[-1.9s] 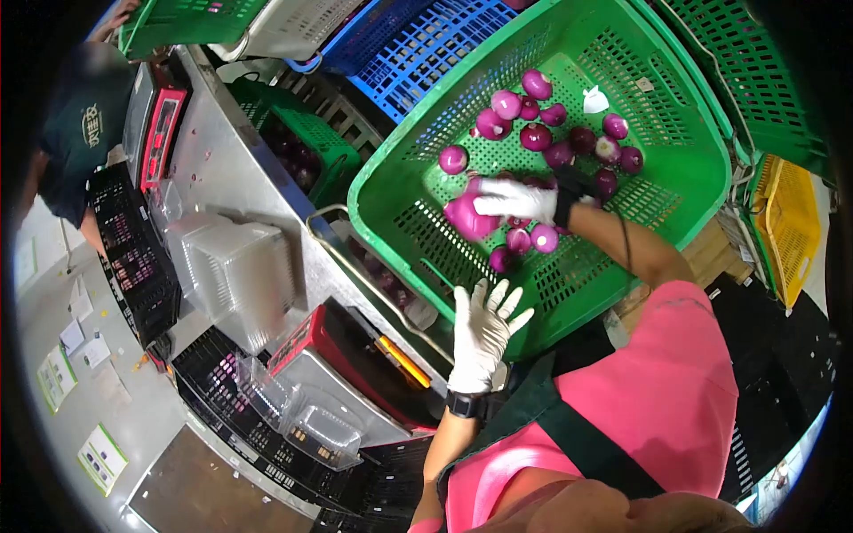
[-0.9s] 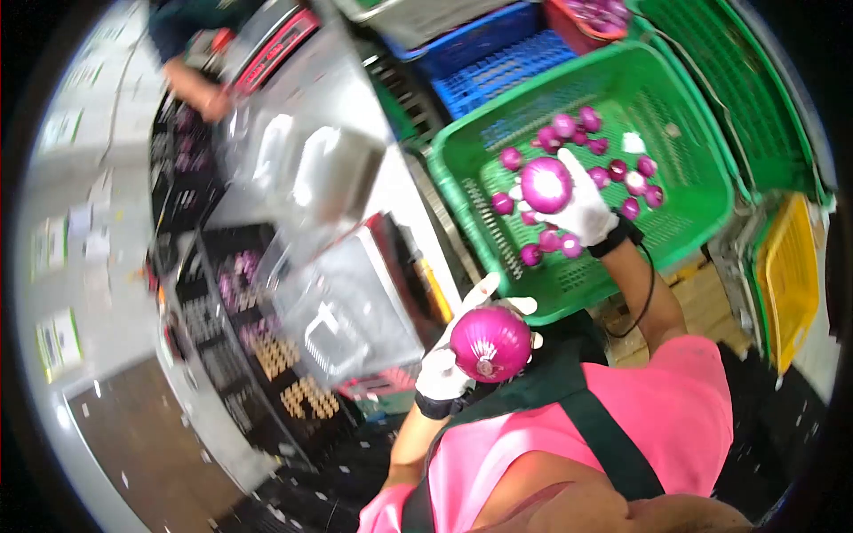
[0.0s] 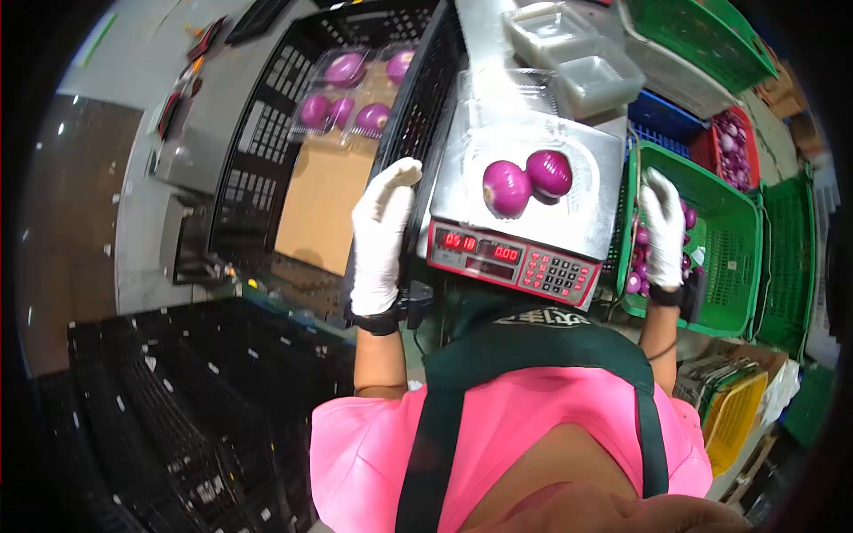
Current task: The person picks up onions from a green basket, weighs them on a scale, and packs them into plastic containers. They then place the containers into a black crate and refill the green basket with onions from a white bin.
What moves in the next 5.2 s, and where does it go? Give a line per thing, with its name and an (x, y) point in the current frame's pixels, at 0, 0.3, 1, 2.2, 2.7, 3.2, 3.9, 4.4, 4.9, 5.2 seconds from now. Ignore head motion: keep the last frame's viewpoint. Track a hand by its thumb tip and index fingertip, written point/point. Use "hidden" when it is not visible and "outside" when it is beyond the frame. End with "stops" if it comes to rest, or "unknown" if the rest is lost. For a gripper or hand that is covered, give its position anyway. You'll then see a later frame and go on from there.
large red onion: (507, 188) (507, 188) (507, 188) outside (298, 153) hidden hidden hidden hidden hidden
dark red onion: (549, 173) (549, 173) (549, 173) (457, 40) (318, 153) hidden hidden hidden hidden hidden
clear plastic clamshell container: (517, 153) (517, 153) (521, 166) (417, 3) (310, 155) hidden hidden hidden hidden hidden
clear plastic clamshell container: hidden hidden hidden hidden hidden hidden (553, 44) (513, 157) (515, 142) (515, 142)
red onion: hidden hidden hidden hidden hidden (665, 290) (665, 290) (665, 290) (675, 284) (682, 280)
left hand: (413, 189)/(412, 164) (403, 143)/(429, 125) (456, 118)/(469, 105) (344, 18)/outside (288, 159)/(302, 160) (614, 46)/(616, 39) (594, 46)/(584, 48) (533, 219)/(543, 201) (695, 261)/(694, 258) (681, 236)/(674, 250)
right hand: (642, 195)/(646, 178) (632, 230)/(619, 243) (604, 187)/(570, 223) (600, 220)/(592, 144) (663, 200)/(655, 191) (622, 253)/(618, 246) (734, 311)/(732, 304) (699, 297)/(695, 299) (657, 283)/(661, 287) (691, 270)/(681, 265)

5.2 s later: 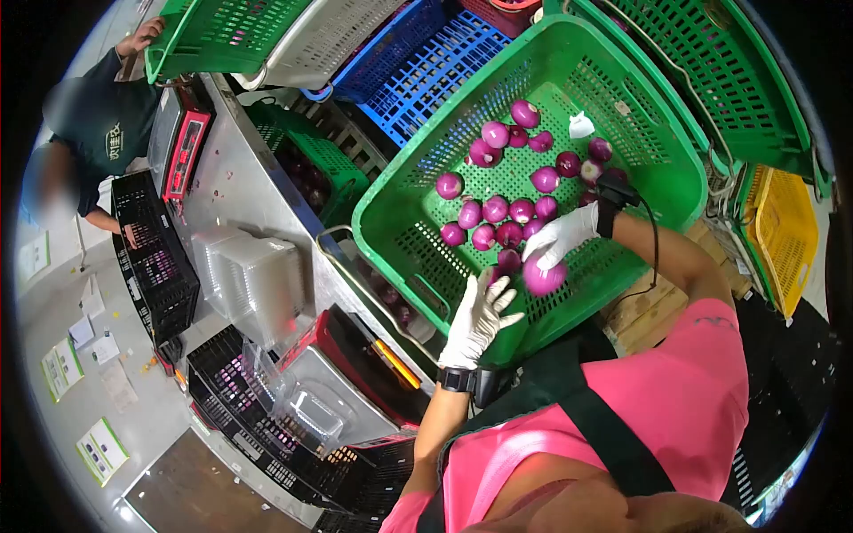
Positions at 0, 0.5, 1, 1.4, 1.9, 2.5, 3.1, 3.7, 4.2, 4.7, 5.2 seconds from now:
clear plastic clamshell container: (301, 400) (301, 400) (301, 400) (301, 400) (301, 400) (295, 430) (303, 432) (249, 492) (277, 434) hidden hidden
red onion: (544, 273) (466, 348) (454, 399) (318, 479) (312, 461) (310, 459) (305, 473) (240, 490) (282, 441) hidden hidden
large red onion: (485, 152) (480, 152) (473, 247) (340, 442) (309, 431) (302, 424) (296, 435) (256, 487) hidden hidden hidden
clear plastic clamshell container: hidden hidden hidden hidden hidden hidden hidden hidden hidden (241, 264) (205, 324)
left hand: (469, 280)/(495, 271) (437, 336)/(466, 324) (417, 407)/(456, 376) (326, 492)/(302, 475) (316, 471)/(285, 464) (258, 460)/(257, 440) (318, 471)/(325, 470) (251, 507)/(249, 487) (285, 439)/(288, 436) (259, 300)/(261, 297) (217, 397)/(226, 391)
right hand: (542, 258)/(530, 253) (480, 155)/(472, 143) (496, 244)/(447, 226) (343, 482)/(307, 435) (314, 450)/(282, 437) (319, 428)/(350, 433) (315, 455)/(329, 460) (305, 472)/(284, 456) (408, 399)/(408, 387) (476, 394)/(474, 386) (507, 378)/(507, 373)

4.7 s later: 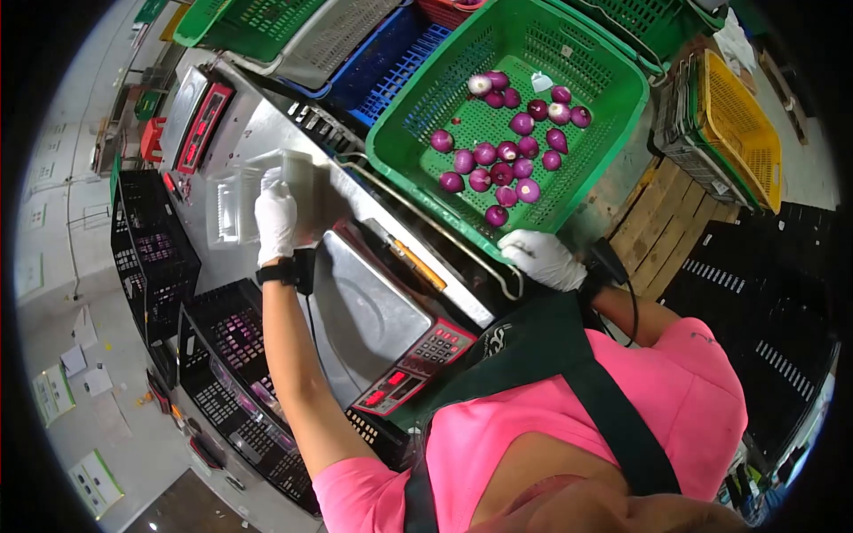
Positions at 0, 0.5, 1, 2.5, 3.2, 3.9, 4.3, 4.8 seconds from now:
clear plastic clamshell container: (253, 203) (211, 246) (323, 329) (315, 333) stops
red onion: (557, 140) (557, 140) (557, 140) (510, 151) (520, 245) (311, 405) (327, 395) (327, 395)
red onion: (522, 124) (522, 124) (522, 124) (522, 124) (498, 135) (316, 351) (313, 385) (313, 385)
left hand: (282, 182)/(282, 189) (217, 264)/(229, 263) (386, 394)/(357, 382) (488, 161)/(500, 163) (491, 233)/(506, 213) (335, 406)/(288, 395) (320, 424)/(285, 416) (317, 474)/(305, 463)
right hand: (510, 250)/(505, 247) (534, 231)/(533, 232) (506, 272)/(505, 269) (513, 123)/(505, 122) (490, 118)/(486, 128) (340, 370)/(298, 332) (324, 336)/(294, 308) (377, 278)/(368, 271)

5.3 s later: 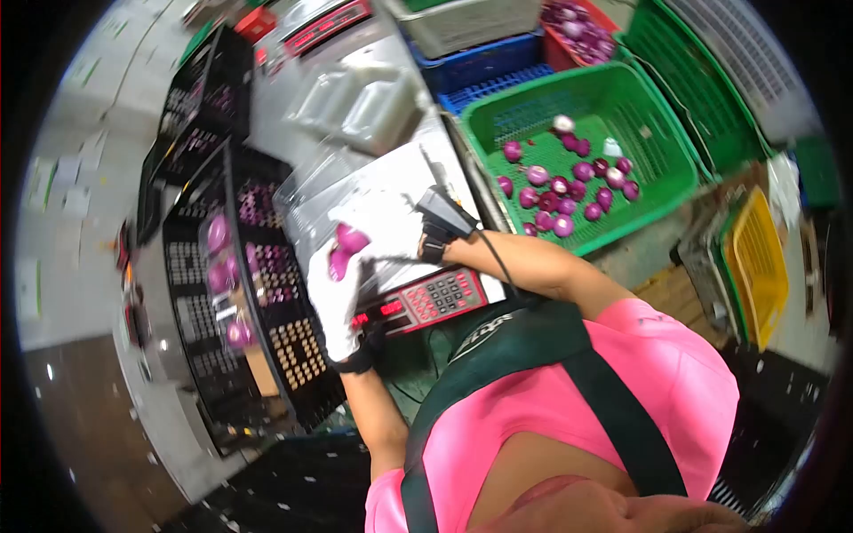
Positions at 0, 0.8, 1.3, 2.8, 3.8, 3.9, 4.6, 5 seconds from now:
red onion: (352, 237) (578, 217) hidden hidden hidden hidden hidden hidden
right hand: (357, 256)/(336, 216) (566, 215)/(575, 208) (632, 152)/(634, 149) unknown

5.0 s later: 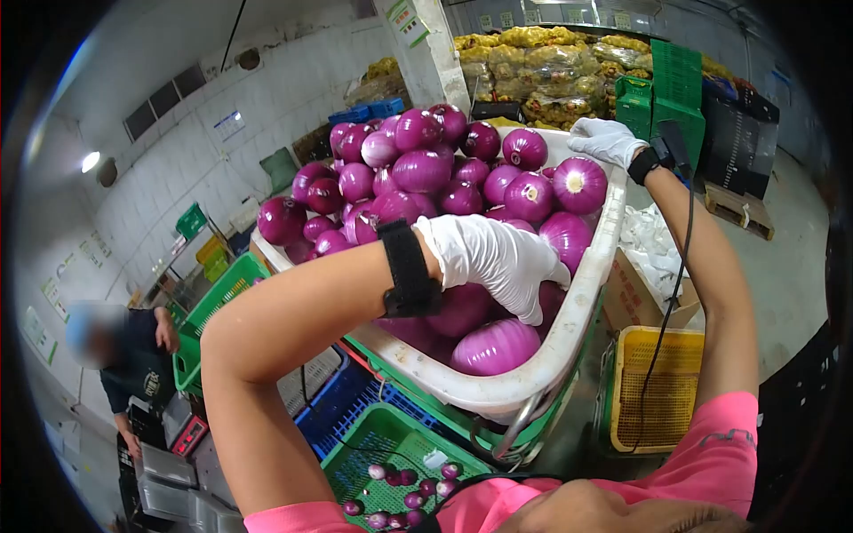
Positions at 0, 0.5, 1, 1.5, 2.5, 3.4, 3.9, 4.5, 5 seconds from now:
large striped red onion: (546, 297) (399, 159) (245, 495) outside outside outside hidden hidden hidden
left hand: (537, 323)/(564, 290) (418, 195)/(431, 90) (181, 510)/(224, 484) unknown
right hand: (570, 142)/(578, 131) (577, 138)/(586, 128) (381, 496)/(282, 413) outside outside unknown

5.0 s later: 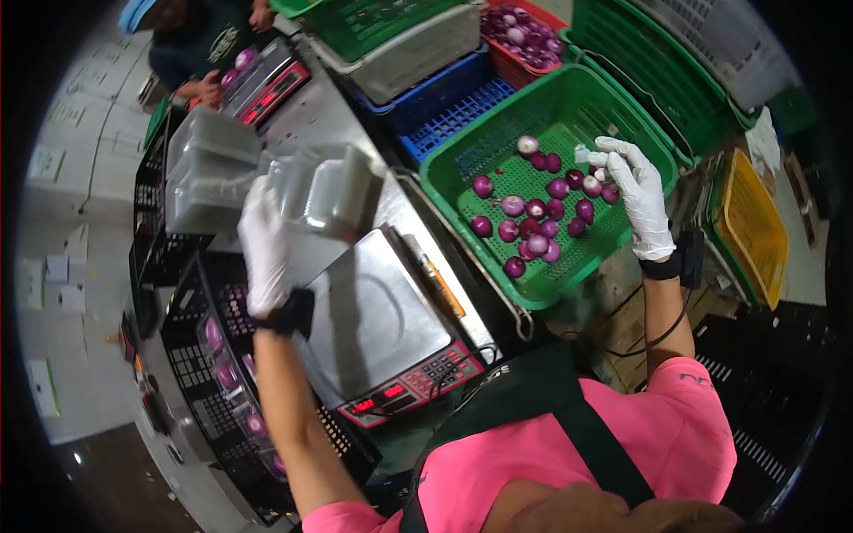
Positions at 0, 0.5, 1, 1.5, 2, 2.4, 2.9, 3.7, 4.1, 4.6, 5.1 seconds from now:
clear plastic clamshell container: (309, 189) (316, 177) (352, 306) stops
pale purple onion: (512, 205) (512, 205) (514, 202) (517, 187) (581, 257) (655, 145) (684, 96) (666, 68) (674, 82) (679, 105) (681, 173)
left hand: (268, 197)/(267, 183) (281, 180)/(289, 185) (385, 360)/(367, 345) (496, 355)/(465, 333) (644, 258)/(621, 218) (691, 112)/(683, 109) (715, 60)/(703, 65) (688, 31)/(684, 45) (695, 43)/(692, 58) (706, 72)/(699, 77) (717, 147)/(703, 139)
right hand: (613, 156)/(603, 143) (673, 183)/(664, 176) (521, 200)/(527, 186) (522, 194)/(511, 190) (815, 145)/(803, 114) unknown

